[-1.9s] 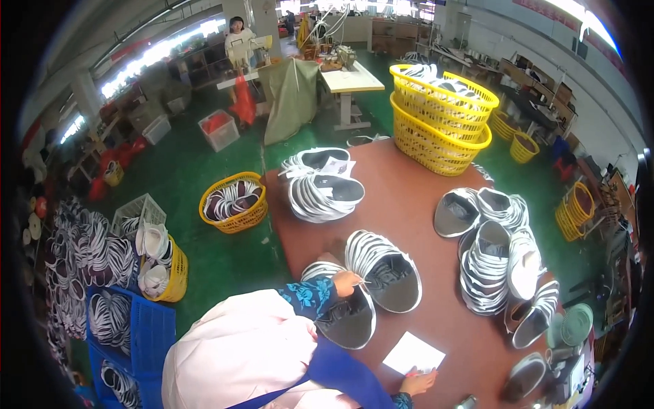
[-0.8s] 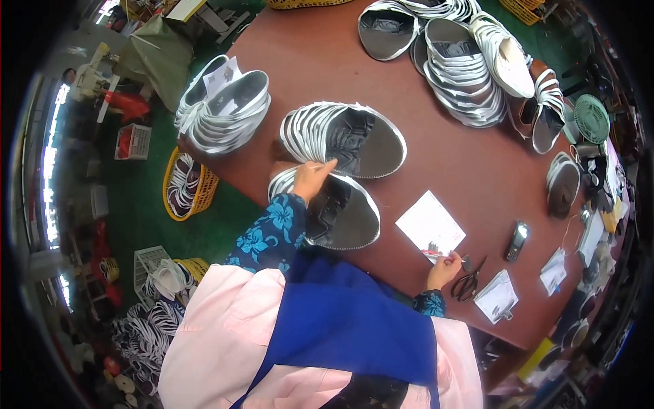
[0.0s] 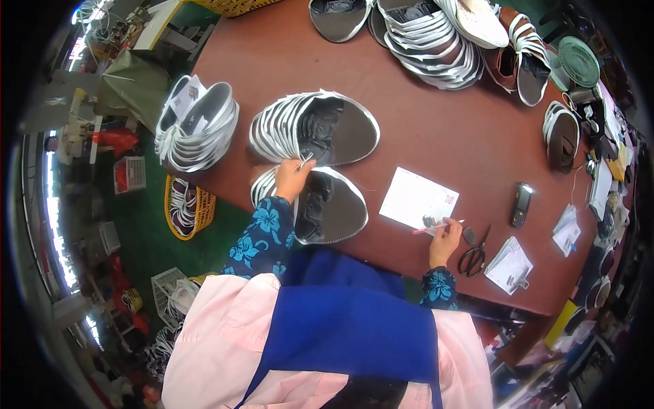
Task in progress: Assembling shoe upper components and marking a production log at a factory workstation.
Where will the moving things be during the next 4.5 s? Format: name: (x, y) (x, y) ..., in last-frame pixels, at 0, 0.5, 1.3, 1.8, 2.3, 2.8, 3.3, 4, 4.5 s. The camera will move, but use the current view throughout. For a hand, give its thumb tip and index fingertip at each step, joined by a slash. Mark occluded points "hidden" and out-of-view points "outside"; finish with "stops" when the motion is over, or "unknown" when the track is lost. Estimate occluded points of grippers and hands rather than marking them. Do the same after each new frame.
red pen: (437, 226) (435, 223) (435, 236) (441, 197) (434, 200) (461, 188) (383, 207) (338, 185) (349, 200)
tied double bundle of grey-lined shoe uppers: (312, 166) (309, 163) (308, 164) (310, 165) (309, 166) (312, 165) (320, 164) (317, 155) (322, 153)
left hand: (314, 163)/(304, 172) (309, 162)/(301, 168) (308, 162)/(300, 171) (309, 163)/(298, 172) (308, 164)/(297, 172) (314, 162)/(307, 170) (278, 167)/(269, 164) (290, 180)/(305, 182) (249, 195)/(251, 192)
right hand: (442, 227)/(446, 220) (440, 224)/(445, 217) (437, 209)/(438, 204) (419, 182)/(420, 189) (412, 183)/(416, 190) (443, 176)/(437, 187) (387, 192)/(386, 191) (328, 172)/(333, 153) (344, 182)/(348, 165)

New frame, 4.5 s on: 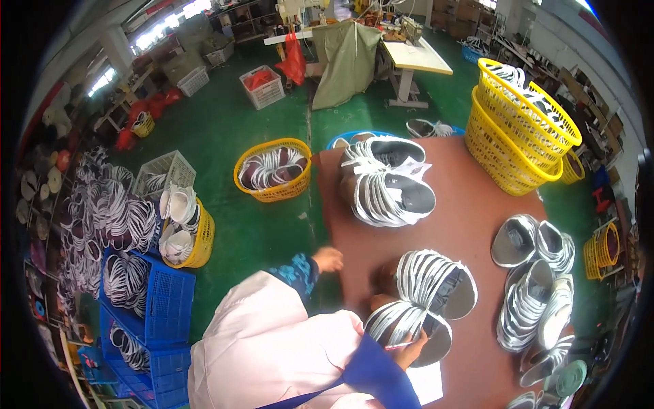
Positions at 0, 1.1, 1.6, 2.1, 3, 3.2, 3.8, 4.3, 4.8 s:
red pen: (399, 346) (401, 340) (397, 343) (398, 344) (393, 344) (391, 346) (389, 350) (388, 334) (386, 341)
left hand: (340, 255)/(341, 253) (353, 273)/(336, 254) (351, 276)/(340, 260) (350, 276)/(340, 263) (345, 278)/(343, 271) (354, 286)/(351, 271) (384, 327)/(380, 291) (394, 310)/(390, 298) (382, 316)/(385, 298)
right hand: (410, 335)/(423, 330) (412, 332)/(423, 329) (411, 333)/(423, 330) (409, 334)/(422, 331) (405, 336)/(418, 331) (403, 334)/(418, 333) (398, 341)/(416, 338) (395, 328)/(411, 325) (389, 335)/(406, 332)

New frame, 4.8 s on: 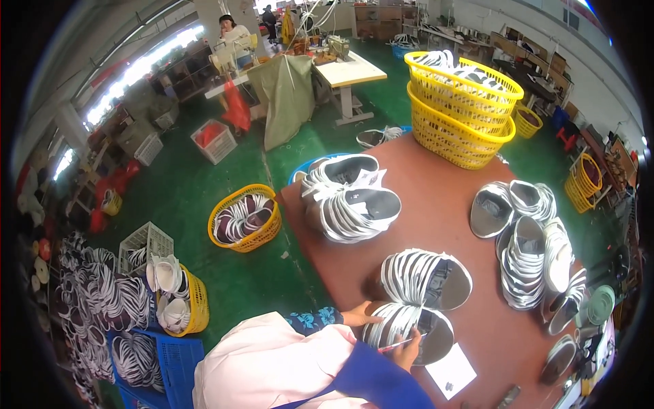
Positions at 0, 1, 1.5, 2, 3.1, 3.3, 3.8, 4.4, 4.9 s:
red pen: (399, 344) (409, 360) (406, 362) (408, 360) (402, 352) stops
left hand: (385, 321)/(384, 305) (373, 315)/(367, 294) (353, 243)/(339, 224) (376, 323)/(376, 293) (375, 321)/(382, 297) (372, 320)/(384, 299) (387, 327)/(391, 315) (404, 336)/(403, 324) (389, 279)/(385, 263)
right hand: (399, 338)/(415, 330) (396, 357)/(415, 347) (395, 358)/(412, 350) (401, 356)/(415, 350) (393, 349)/(411, 341) stops

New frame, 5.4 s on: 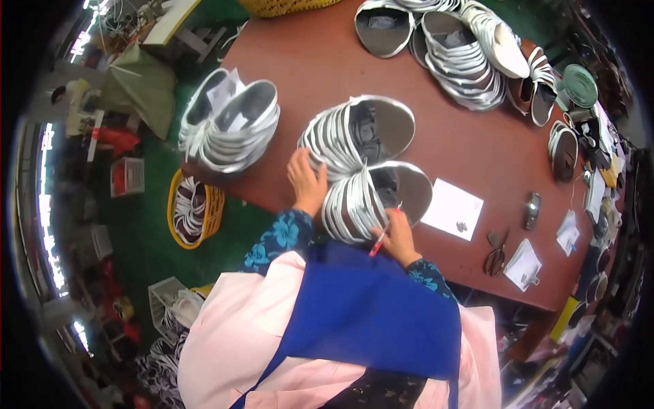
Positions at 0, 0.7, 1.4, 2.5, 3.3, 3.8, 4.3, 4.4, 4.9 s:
red pen: (383, 233) (469, 229) (512, 207) hidden (513, 206) stops
tied double bundle of grey-lined shoe uppers: (363, 167) (333, 165) (302, 163) stops
white production log sheet: (453, 210) (453, 210) (487, 202) stops
bundle of cream shoe uppers: (498, 41) (498, 41) (498, 41) (433, 44) (313, 52) stops
small stack of brown shoe uppers: (543, 87) (543, 87) (543, 87) (543, 87) (532, 70) (514, 158) (399, 129) (398, 140) (386, 161)
large stack of brown shoe uppers: (521, 90) (521, 90) (521, 90) (521, 90) (510, 80) (520, 99) (417, 207) (408, 221) (397, 239)
white tying string: hidden hidden hidden hidden hidden hidden (424, 179) (407, 189) (380, 215)
left hand: (329, 169)/(313, 152) (303, 178)/(315, 138) (418, 161)/(414, 133) (428, 157)/(415, 133) (429, 153)/(417, 131) (466, 184)/(467, 164) (390, 180)/(380, 173) (381, 186)/(369, 179) (367, 195)/(358, 195)
right hand: (373, 232)/(385, 213) (458, 232)/(471, 228) (506, 215)/(510, 209) (455, 19)/(458, 7) (530, 85)/(537, 84) (556, 100)/(559, 94) (437, 161)/(441, 160) (426, 172)/(427, 172) (403, 203)/(407, 204)

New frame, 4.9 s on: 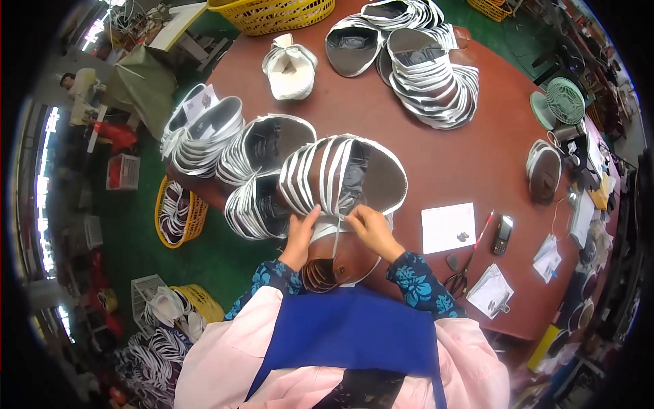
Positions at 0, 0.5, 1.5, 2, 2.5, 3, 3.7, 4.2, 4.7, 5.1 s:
small stack of brown shoe uppers: (342, 176) (356, 186) (358, 178) (359, 161) (350, 148) (475, 167) stops
large stack of brown shoe uppers: (342, 254) (345, 235) (345, 235) (345, 235) (345, 235) (359, 207) (339, 195) (387, 226) (397, 222) (399, 224)
white tying string: (338, 229) (344, 232) (414, 208) (552, 212) (533, 210) stops
left hand: (317, 208)/(314, 207) (319, 193)/(292, 181) (320, 185)/(296, 169) (302, 160)/(301, 164) (329, 160)/(332, 143) (372, 193)/(378, 164) (313, 224)/(307, 207) (346, 234)/(352, 202) (361, 220)/(374, 199) (405, 178)/(404, 180)
right hand: (350, 218)/(355, 220) (355, 242)/(363, 246) (495, 237)/(491, 257) (540, 254)/(535, 243) (365, 152)/(365, 142) (452, 217)/(449, 206) (390, 167)/(383, 172) (430, 224)/(420, 217) (414, 255)/(413, 261) (421, 256)/(415, 257)

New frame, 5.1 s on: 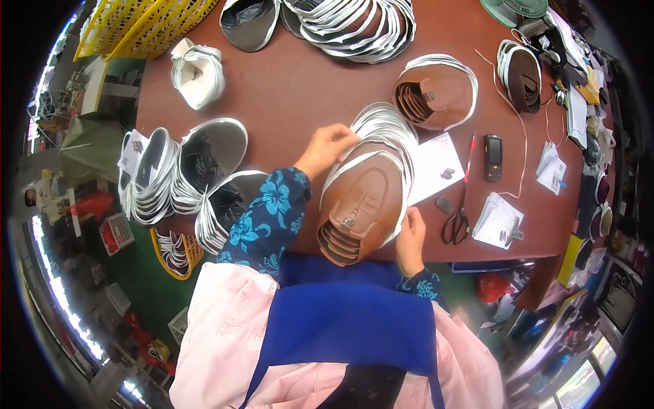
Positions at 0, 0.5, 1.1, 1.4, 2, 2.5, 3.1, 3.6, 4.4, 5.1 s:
large stack of brown shoe uppers: (368, 186) (365, 184) (365, 178) (377, 175) (369, 177) (372, 174) (369, 177) (373, 167) (372, 172) (377, 166)
few brown shoe uppers with white edging: hidden hidden (290, 219) (333, 216) (315, 219) (306, 198) (287, 139) stops
brown shoe upper with white edging: hidden hidden hidden hidden hidden hidden (316, 211) (333, 211) (279, 136) (279, 136)
brown shoe upper with white edging: hidden hidden hidden hidden hidden hidden hidden hidden (369, 179) (335, 210)
left hand: (354, 135)/(354, 137) (290, 245)/(288, 240) (304, 256)/(299, 237) (340, 264)/(335, 246) (331, 257)/(329, 238) (318, 244)/(312, 224) (334, 248)/(334, 233) (359, 256)/(354, 242) (301, 178)/(291, 173) (350, 244)/(346, 228)
right hand: (404, 212)/(398, 215) (400, 206)/(396, 210) (400, 197)/(396, 207) (399, 208)/(395, 215) (389, 204)/(392, 209) (396, 206)/(402, 208) (388, 209)/(391, 210) (396, 208)/(399, 210) (402, 201)/(403, 207) (408, 191)/(409, 192)

